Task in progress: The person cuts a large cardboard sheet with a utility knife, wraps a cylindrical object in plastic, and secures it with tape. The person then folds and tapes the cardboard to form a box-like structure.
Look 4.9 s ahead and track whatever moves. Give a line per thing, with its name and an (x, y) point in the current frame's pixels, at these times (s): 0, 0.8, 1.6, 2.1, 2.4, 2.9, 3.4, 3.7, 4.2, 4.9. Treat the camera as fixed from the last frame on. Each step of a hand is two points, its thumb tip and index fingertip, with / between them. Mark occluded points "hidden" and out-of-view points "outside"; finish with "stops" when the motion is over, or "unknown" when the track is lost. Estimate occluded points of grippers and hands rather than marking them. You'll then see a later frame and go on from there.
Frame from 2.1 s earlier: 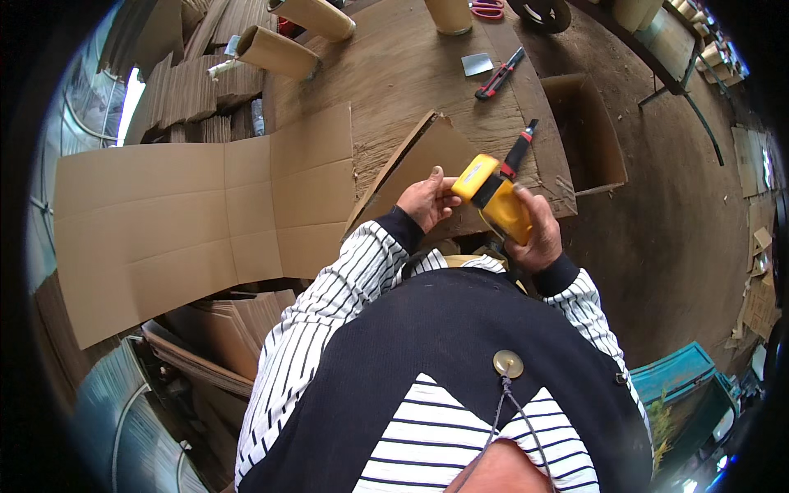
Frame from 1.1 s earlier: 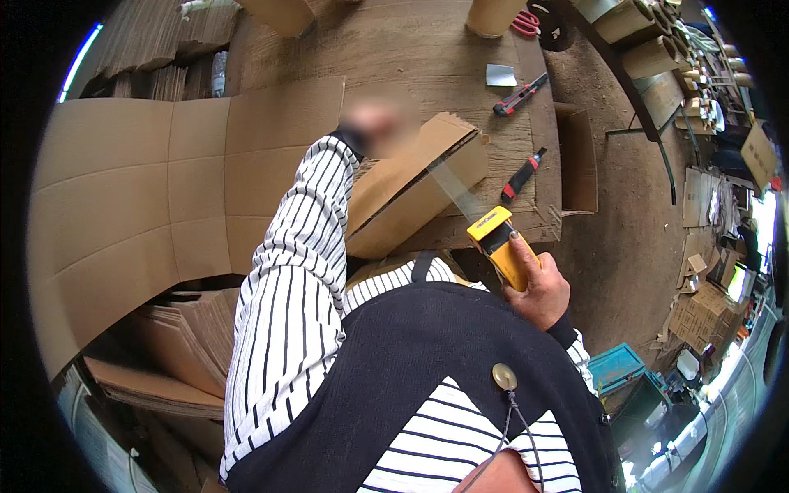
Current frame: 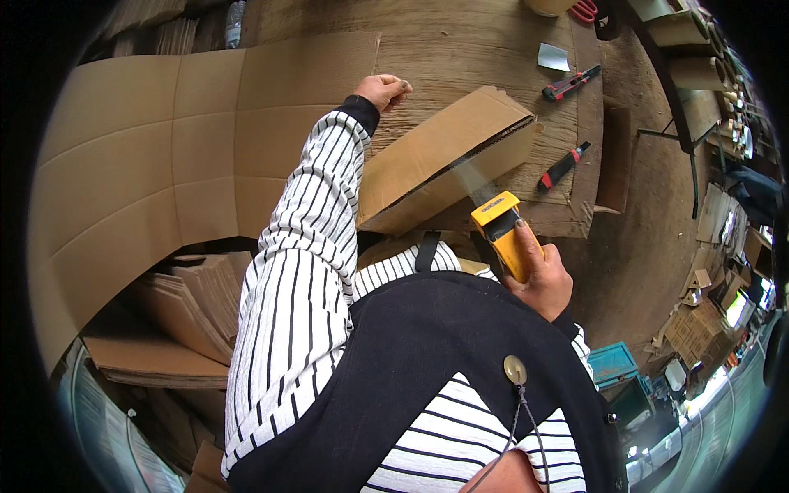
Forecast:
yellow tape dispenser: (507, 233) (484, 210) (488, 211) (475, 202) (491, 219) (485, 209) (478, 208) (484, 217) (504, 236) (529, 276)
folded cardboard box: (444, 160) (453, 160) (451, 155) (459, 163) (478, 176) (478, 180) (483, 174) (474, 170) (462, 166) (465, 159)
left hand: (407, 82)/(409, 92) (405, 120)/(405, 116) (448, 157)/(450, 140) (434, 155)/(436, 136) (434, 164)/(440, 131) (435, 163)/(445, 130) (455, 158)/(444, 135) (461, 160)/(450, 139) (463, 206)/(481, 191) (464, 201)/(479, 179)
right hand: (513, 273)/(522, 224) (493, 244)/(496, 202) (492, 242)/(497, 202) (485, 231)/(488, 194) (498, 249)/(504, 211) (490, 234)/(494, 205) (476, 233)/(485, 200) (477, 236)/(488, 205) (500, 241)/(511, 220) (525, 294)/(541, 264)

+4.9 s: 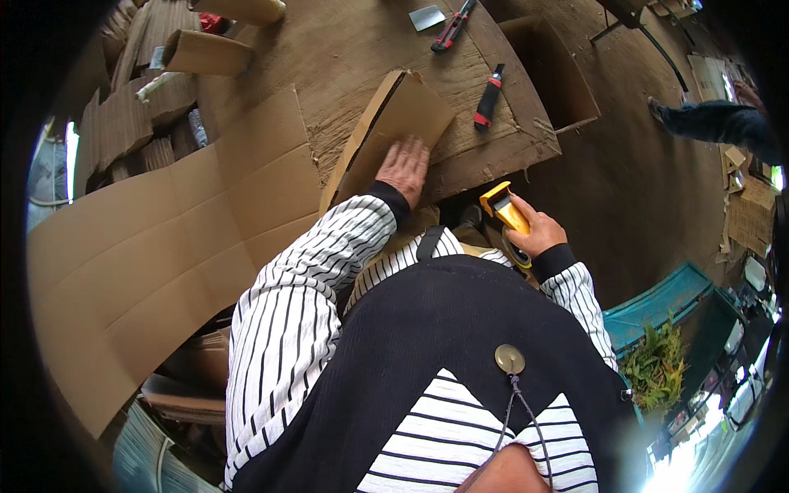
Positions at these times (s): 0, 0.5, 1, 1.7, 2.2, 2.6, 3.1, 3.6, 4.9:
yellow tape dispenser: (509, 214) (492, 206) (467, 188) (432, 138) (432, 133) (437, 135) (428, 128) (457, 146) (523, 105)
folded cardboard box: (382, 138) (382, 144) (382, 144) (382, 144) (409, 145) (405, 146) (383, 143) (391, 138) (387, 160)
left hand: (417, 177)/(421, 151) (449, 172)/(452, 167) (376, 133)/(386, 142) (330, 94)/(334, 95) (383, 102)/(382, 104) (392, 111)/(391, 99) (396, 132)/(390, 105) (383, 124)/(383, 100) (413, 163)/(411, 129)
right hand: (513, 233)/(517, 197) (506, 229)/(497, 195) (493, 221)/(473, 174) (460, 174)/(436, 120) (455, 164)/(437, 117) (457, 167)/(439, 121) (449, 157)/(432, 114) (473, 173)/(456, 133) (526, 103)/(528, 92)

